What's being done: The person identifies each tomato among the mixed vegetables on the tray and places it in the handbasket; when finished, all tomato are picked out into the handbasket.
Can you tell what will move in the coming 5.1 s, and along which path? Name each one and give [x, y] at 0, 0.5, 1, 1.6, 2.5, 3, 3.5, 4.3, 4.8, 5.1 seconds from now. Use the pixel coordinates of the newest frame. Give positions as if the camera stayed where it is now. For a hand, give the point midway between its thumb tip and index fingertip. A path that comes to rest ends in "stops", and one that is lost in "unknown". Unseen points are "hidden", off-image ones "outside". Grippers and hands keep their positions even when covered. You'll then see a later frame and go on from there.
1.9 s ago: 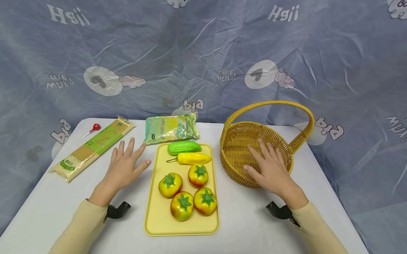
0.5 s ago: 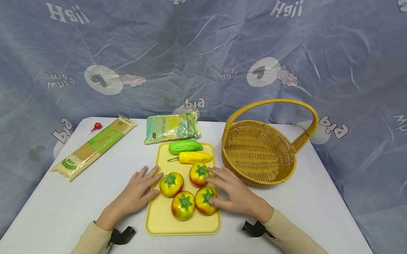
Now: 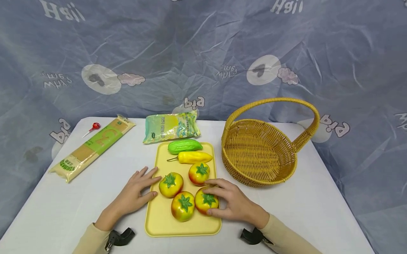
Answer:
yellow-red tomato: [207, 201] [206, 201] [206, 202] [207, 202] [208, 200] [218, 184] [231, 163] [240, 148] [238, 152] [238, 154]
right hand: [208, 202] [208, 206] [207, 208] [209, 208] [211, 205] [220, 188] [234, 166] [243, 149] [240, 151] [240, 154]

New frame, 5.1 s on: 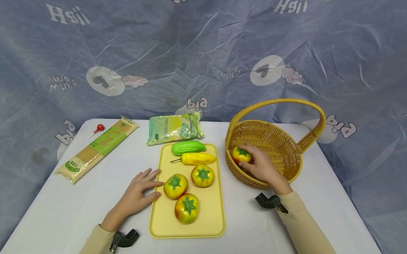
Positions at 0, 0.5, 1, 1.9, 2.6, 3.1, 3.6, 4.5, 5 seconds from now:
right hand: [244, 155] [245, 155] [244, 155] [244, 154] [252, 149] [244, 155] [230, 167] [208, 180] [205, 179]

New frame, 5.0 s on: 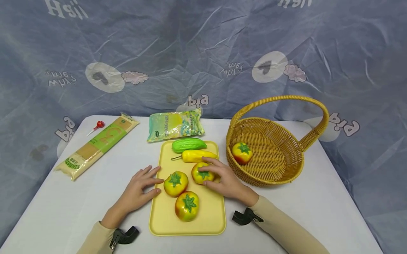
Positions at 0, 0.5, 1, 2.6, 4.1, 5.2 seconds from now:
yellow-red tomato: [203, 173] [202, 173] [203, 173] [203, 177] [242, 161] [265, 150]
right hand: [206, 177] [205, 178] [206, 178] [207, 181] [248, 165] [270, 151]

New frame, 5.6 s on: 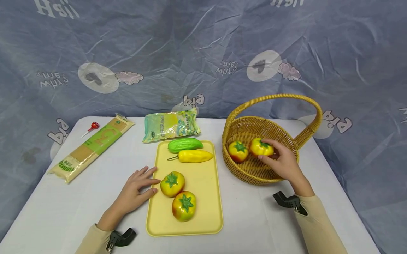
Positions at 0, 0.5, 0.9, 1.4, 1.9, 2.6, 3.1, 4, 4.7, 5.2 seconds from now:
right hand: [265, 148] [265, 147] [264, 148] [263, 148] [262, 149] [262, 147] [262, 148] [262, 147] [263, 145] [256, 145]

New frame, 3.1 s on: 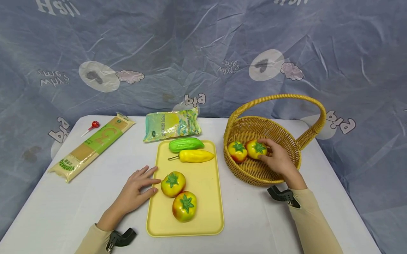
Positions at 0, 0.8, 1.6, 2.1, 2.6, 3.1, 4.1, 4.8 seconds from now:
right hand: [264, 149] [263, 147] [265, 145] [258, 146] [234, 165] [201, 198] [189, 211] [189, 210]

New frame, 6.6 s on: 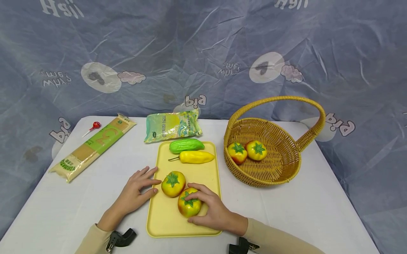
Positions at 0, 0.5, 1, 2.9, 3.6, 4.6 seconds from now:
yellow-red tomato: [189, 202] [191, 201] [192, 199] [256, 158] [252, 164] [246, 163]
right hand: [191, 211] [192, 209] [194, 207] [259, 161] [255, 167] [253, 165]

